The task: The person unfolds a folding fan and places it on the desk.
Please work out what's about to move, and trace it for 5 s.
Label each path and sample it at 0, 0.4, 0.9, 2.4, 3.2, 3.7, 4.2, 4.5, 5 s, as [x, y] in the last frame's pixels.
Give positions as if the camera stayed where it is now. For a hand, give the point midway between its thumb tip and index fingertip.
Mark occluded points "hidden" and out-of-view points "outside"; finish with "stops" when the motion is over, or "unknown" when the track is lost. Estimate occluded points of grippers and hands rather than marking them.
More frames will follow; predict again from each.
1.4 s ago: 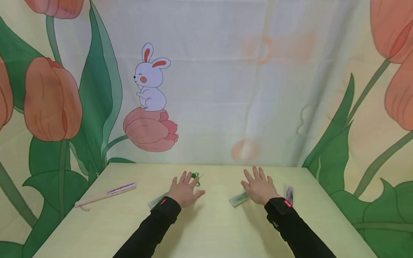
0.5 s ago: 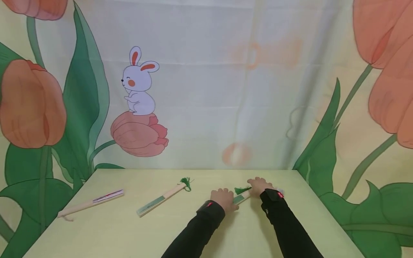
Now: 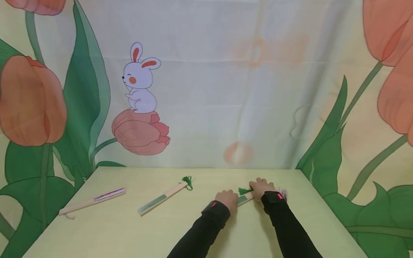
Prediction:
green folding fan with tassel: [245, 198] [243, 201] [235, 205] [185, 166] [197, 176] [198, 176] [199, 174] [200, 171] [202, 166]
left hand: [232, 201] [229, 202] [222, 206] [186, 166] [197, 172] [196, 172] [194, 174] [191, 174] [190, 172]
right hand: [251, 191] [248, 194] [245, 205] [196, 177] [194, 180] [198, 180] [205, 180] [208, 180] [212, 174]

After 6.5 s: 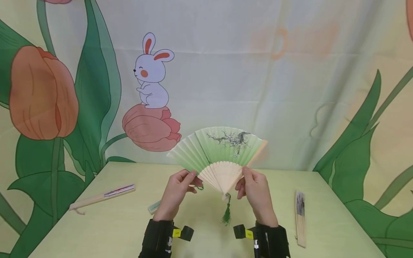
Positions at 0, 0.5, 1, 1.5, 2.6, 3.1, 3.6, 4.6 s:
green folding fan with tassel: [221, 158] [223, 156] [225, 155] [224, 156] [227, 154] [231, 153] [236, 151] [267, 166]
left hand: [198, 173] [200, 173] [200, 173] [201, 171] [202, 172] [204, 173] [207, 176] [215, 188]
right hand: [238, 170] [243, 170] [246, 169] [246, 167] [255, 166] [261, 166] [266, 165] [294, 182]

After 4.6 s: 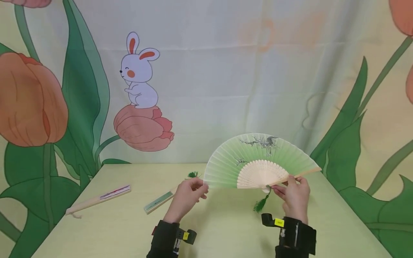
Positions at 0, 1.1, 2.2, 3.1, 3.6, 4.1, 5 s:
green folding fan with tassel: [259, 160] [239, 196] [238, 205] [229, 208] stops
white floral folding fan: [293, 206] [293, 206] [293, 206] [293, 206] [299, 211] [299, 213] [272, 205]
right hand: [286, 174] [265, 175] [257, 185] [294, 185] [291, 190] unknown

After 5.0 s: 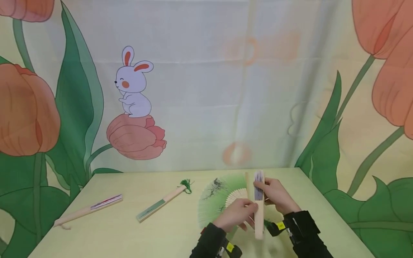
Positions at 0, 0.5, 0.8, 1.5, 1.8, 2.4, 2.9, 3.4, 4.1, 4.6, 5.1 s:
white floral folding fan: [259, 204] [217, 194] [200, 181] [193, 178] [196, 178] [193, 175] [193, 174] [194, 171] [196, 167] [194, 167] [193, 164]
left hand: [257, 206] [220, 186] [205, 180] [197, 177] [201, 178] [200, 177] [197, 177] [194, 177] [192, 176] stops
right hand: [253, 182] [221, 169] [206, 172] [201, 178] [204, 181] [208, 181] [210, 178] [213, 176] [219, 172] [221, 172] [222, 171]

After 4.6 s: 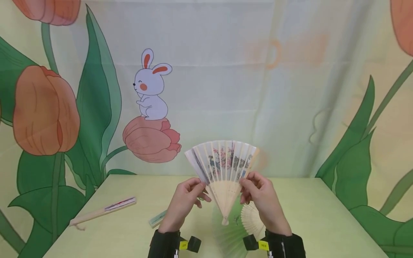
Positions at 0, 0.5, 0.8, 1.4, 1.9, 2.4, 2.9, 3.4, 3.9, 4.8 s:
white floral folding fan: [224, 177] [224, 175] [225, 174] [225, 171] [225, 168] [223, 163] [222, 161] [223, 158] [222, 158] [224, 155]
left hand: [207, 182] [206, 182] [206, 182] [203, 182] [202, 179] [198, 178] [196, 178] [195, 178] [194, 181] [195, 182]
right hand: [239, 180] [241, 179] [243, 179] [244, 178] [248, 176] [249, 173] [253, 171] [255, 169] [256, 171] [259, 169]

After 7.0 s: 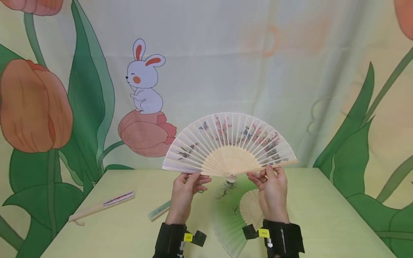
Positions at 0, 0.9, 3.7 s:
white floral folding fan: [230, 144] [275, 169] [311, 213]
left hand: [201, 169] [220, 185] [307, 235]
right hand: [267, 165] [308, 176] [300, 171]

